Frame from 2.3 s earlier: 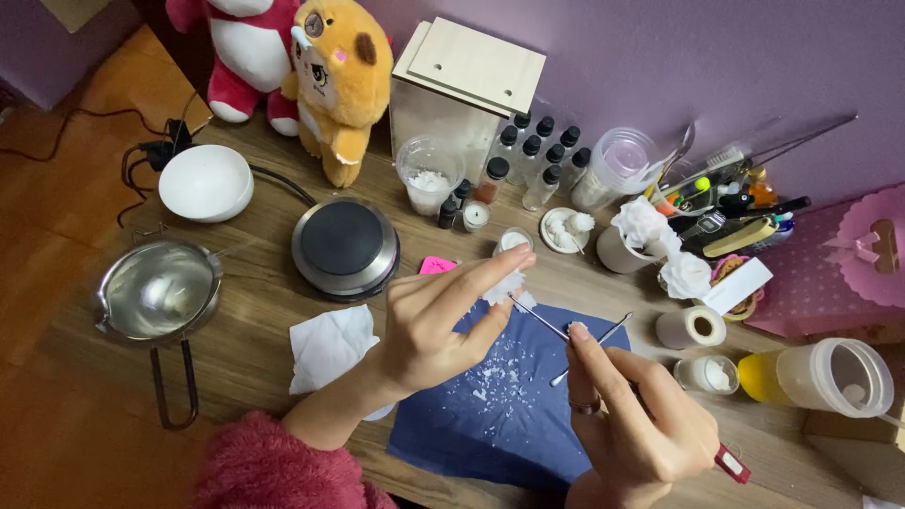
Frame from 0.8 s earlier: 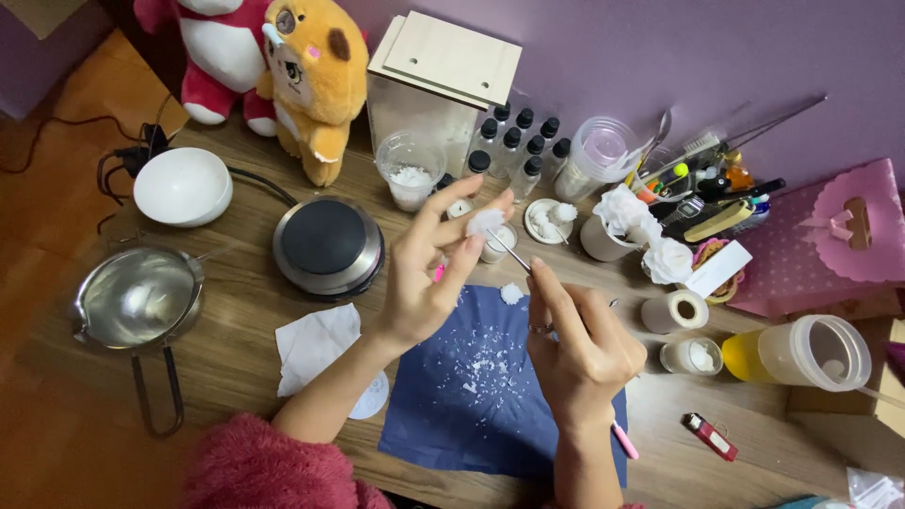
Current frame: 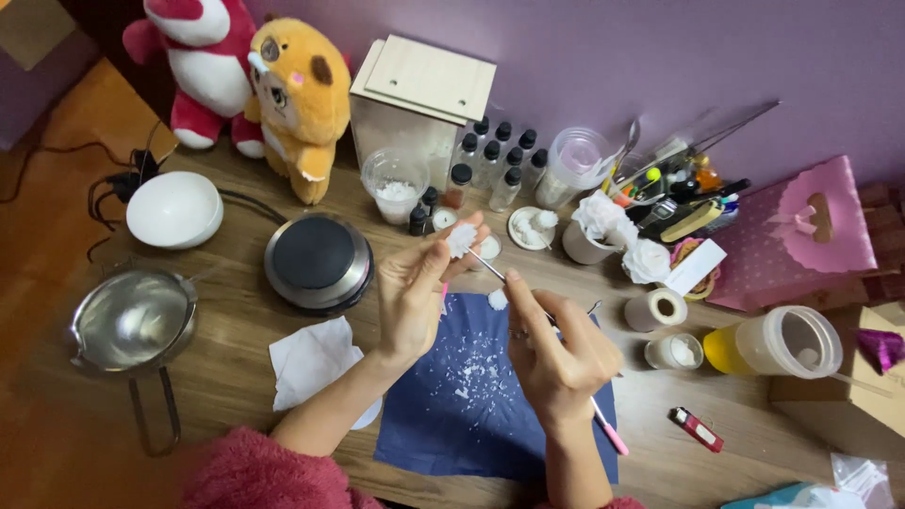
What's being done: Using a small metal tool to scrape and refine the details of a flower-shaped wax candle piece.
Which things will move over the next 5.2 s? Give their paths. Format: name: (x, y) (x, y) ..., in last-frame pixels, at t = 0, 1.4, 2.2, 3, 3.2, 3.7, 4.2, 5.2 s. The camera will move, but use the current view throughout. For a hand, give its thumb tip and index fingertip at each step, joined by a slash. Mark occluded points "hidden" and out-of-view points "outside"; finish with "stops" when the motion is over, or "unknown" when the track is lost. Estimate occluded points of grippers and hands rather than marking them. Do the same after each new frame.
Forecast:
white wax flower: (461, 239) (480, 283) (475, 278) (472, 267) (476, 268) (477, 270) (479, 263) (475, 245)
thin metal carving tool: (495, 271) (514, 297) (504, 298) (502, 295) (505, 297) (507, 300) (507, 295) (502, 279)
left hand: (446, 246)/(469, 226) (491, 292)/(472, 280) (486, 293)/(476, 279) (462, 281)/(465, 279) (466, 282)/(469, 281) (474, 285)/(472, 268) (475, 280)/(473, 269) (475, 258)/(471, 246)
right hand: (522, 288)/(510, 276) (501, 283)/(487, 292) (496, 289)/(482, 295) (541, 300)/(514, 294) (545, 309)/(512, 294) (528, 311)/(509, 301) (525, 304)/(521, 303) (509, 280)/(500, 283)

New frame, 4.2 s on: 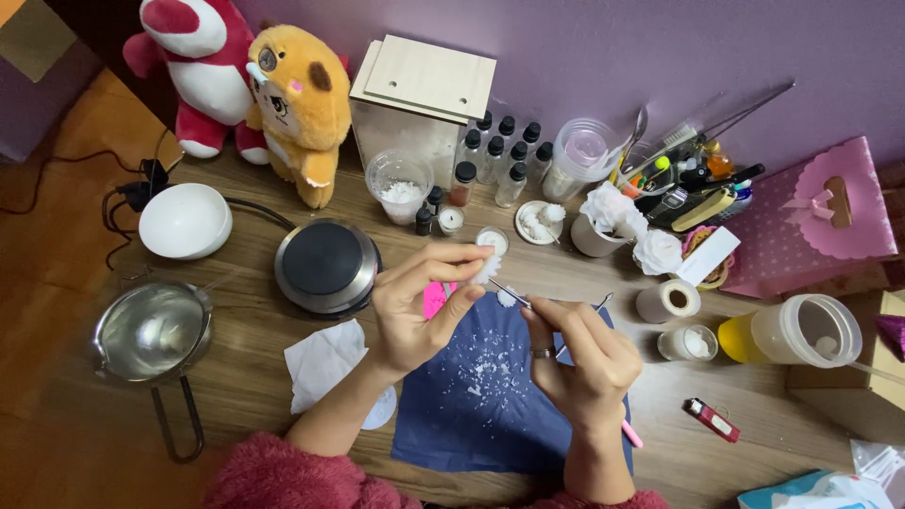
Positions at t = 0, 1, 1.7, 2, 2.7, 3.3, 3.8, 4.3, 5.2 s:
white wax flower: (488, 267) (483, 249) (482, 252) (484, 260) (482, 261) (482, 258) (485, 252) (460, 243) (454, 244)
thin metal carving tool: (518, 297) (512, 281) (512, 285) (518, 289) (514, 292) (512, 288) (507, 285) (497, 278) (491, 283)
left hand: (484, 285)/(482, 273) (483, 263)/(479, 250) (481, 265)/(478, 248) (485, 271)/(485, 255) (473, 276)/(478, 256) (477, 272)/(481, 255) (478, 264)/(482, 246) (455, 254)/(456, 237) (443, 255)/(447, 239)
right hand: (535, 305)/(532, 304) (518, 282)/(510, 284) (532, 284)/(516, 286) (539, 285)/(521, 291) (527, 299)/(525, 294) (522, 296)/(517, 298) (505, 299)/(499, 289) (527, 299)/(515, 285) (503, 301)/(505, 271)

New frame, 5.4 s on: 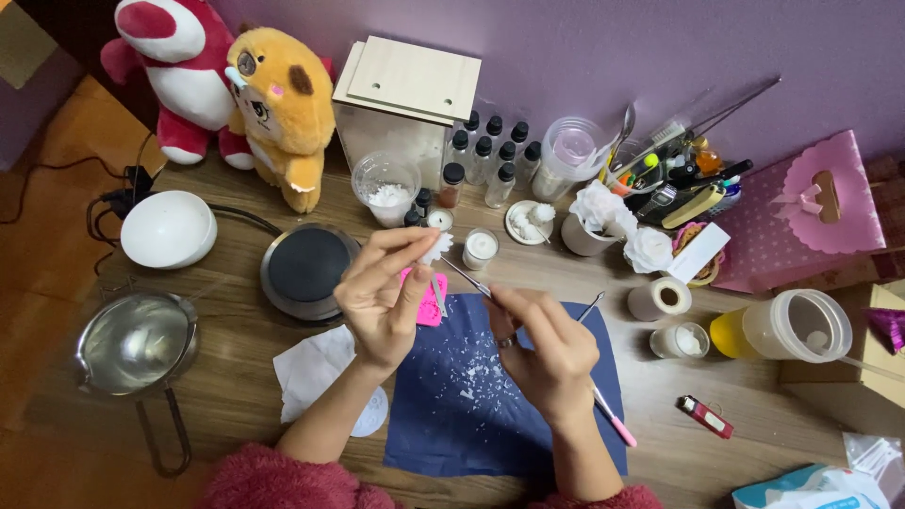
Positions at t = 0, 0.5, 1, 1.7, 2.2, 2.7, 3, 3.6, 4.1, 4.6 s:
white wax flower: (437, 247) (441, 250) (457, 247) (458, 278) (450, 264) (446, 280) (439, 318) (446, 309) (443, 304) (442, 315)
thin metal carving tool: (475, 283) (475, 287) (493, 266) (496, 291) (488, 281) (490, 295) (490, 330) (487, 325) (490, 323) (487, 332)
left hand: (426, 263)/(433, 240) (436, 264)/(439, 241) (437, 283)/(438, 237) (439, 288)/(432, 234) (442, 279)/(434, 238) (448, 291)/(445, 264) (433, 342)/(433, 305) (435, 332)/(440, 300) (454, 338)/(441, 298) (442, 341)/(441, 308)
right hand: (499, 300)/(494, 290) (487, 298)/(487, 306) (510, 277)/(512, 281) (511, 296)/(514, 304) (504, 292)/(514, 299) (512, 307)/(508, 301) (509, 334)/(506, 324) (507, 327)/(495, 327) (498, 328)/(506, 322) (495, 338)/(497, 334)

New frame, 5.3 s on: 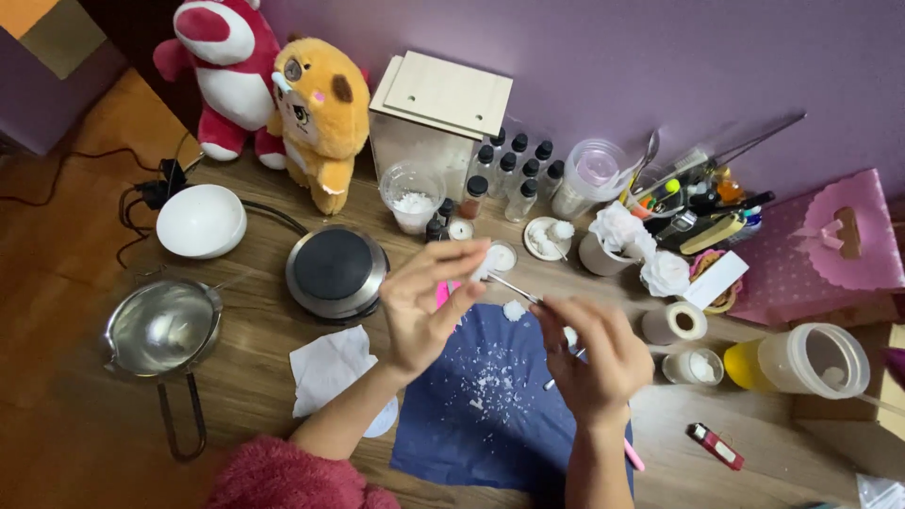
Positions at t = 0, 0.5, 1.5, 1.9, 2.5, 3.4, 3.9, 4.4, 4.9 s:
white wax flower: (484, 264) (482, 296) (492, 320) (499, 330) (497, 329) (511, 319) (497, 330) (494, 346) (501, 354)
thin metal carving tool: (523, 293) (518, 317) (514, 324) (524, 327) (526, 329) (534, 323) (525, 333) (528, 343) (528, 352)
left hand: (486, 283)/(484, 261) (485, 316)/(479, 289) (498, 338)/(494, 313) (502, 348)/(496, 326) (502, 343)/(497, 320) (516, 356)/(507, 292) (511, 349)/(506, 309) (505, 365)/(500, 326) (512, 378)/(502, 336)
right hand: (541, 304)/(550, 300) (548, 323)/(529, 317) (522, 321)/(510, 324) (526, 324)/(519, 332) (517, 339)/(515, 327) (528, 323)/(529, 322) (531, 330)/(527, 331) (536, 329)/(540, 338) (541, 351)/(529, 355)

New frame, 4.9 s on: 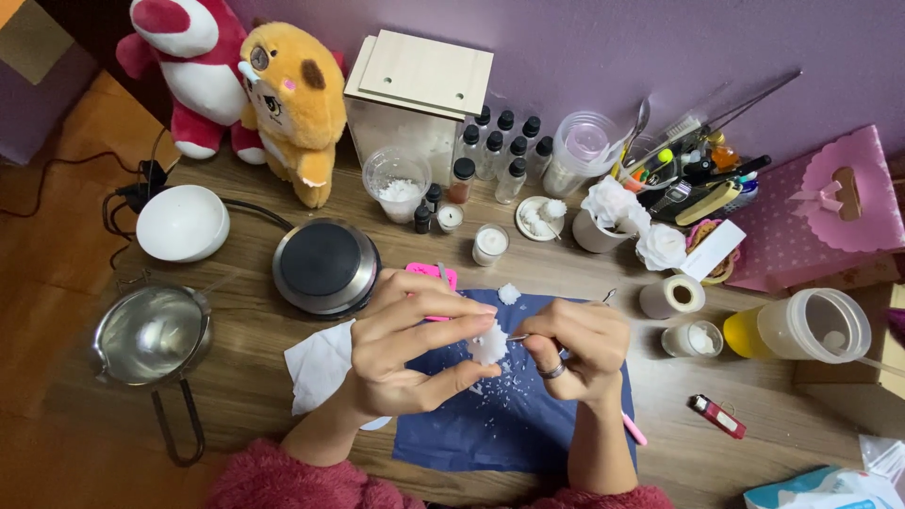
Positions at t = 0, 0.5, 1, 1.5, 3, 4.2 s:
white wax flower: (488, 344) (488, 340) (492, 327) (491, 323) (500, 334) (506, 329)
thin metal carving tool: (519, 338) (522, 331) (518, 325) (524, 315) (525, 326) (528, 319)
left hand: (500, 367)/(488, 324) (494, 362)/(484, 334) (501, 346)/(492, 310) (498, 340)/(492, 315) (511, 355)/(496, 333) (507, 342)/(496, 337)
right hand: (531, 337)/(521, 340) (520, 331)/(527, 324) (531, 319)/(518, 332) (522, 314)/(532, 306) (512, 325)/(525, 318) (524, 317)/(522, 313)

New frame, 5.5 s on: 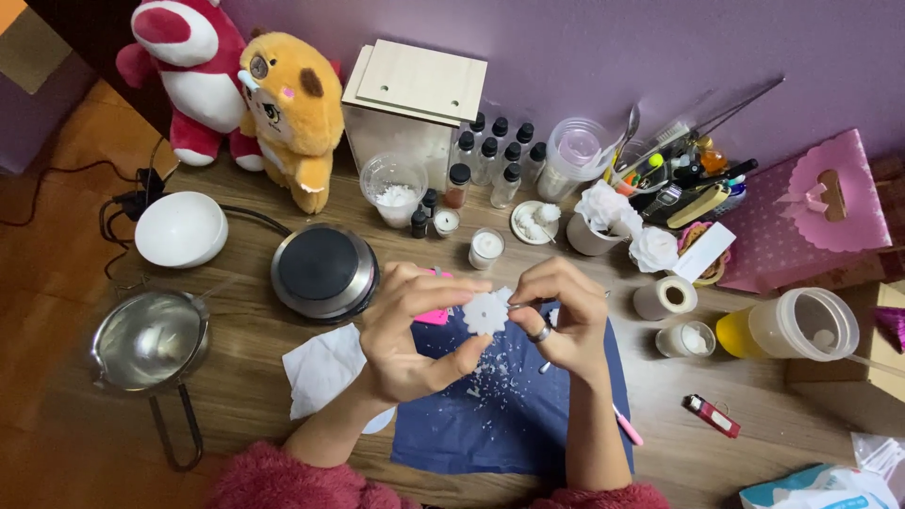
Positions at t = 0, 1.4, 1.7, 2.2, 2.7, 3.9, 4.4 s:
white wax flower: (486, 312) (471, 310) (469, 263) (475, 267) (480, 275) (489, 307) (482, 271)
thin metal carving tool: (515, 307) (544, 312) (539, 302) (511, 295) (511, 297) (511, 315) (545, 292)
left hand: (497, 336)/(478, 295) (484, 328)/(477, 290) (444, 263)/(483, 249) (451, 270)/(483, 252) (476, 297)/(477, 258) (492, 330)/(481, 300) (494, 286)/(482, 240)
right hand: (506, 309)/(510, 303) (553, 310)/(545, 312) (560, 309)/(544, 303) (537, 302)/(526, 305) (546, 306)/(524, 306) (520, 316)/(520, 320) (555, 304)/(556, 304)

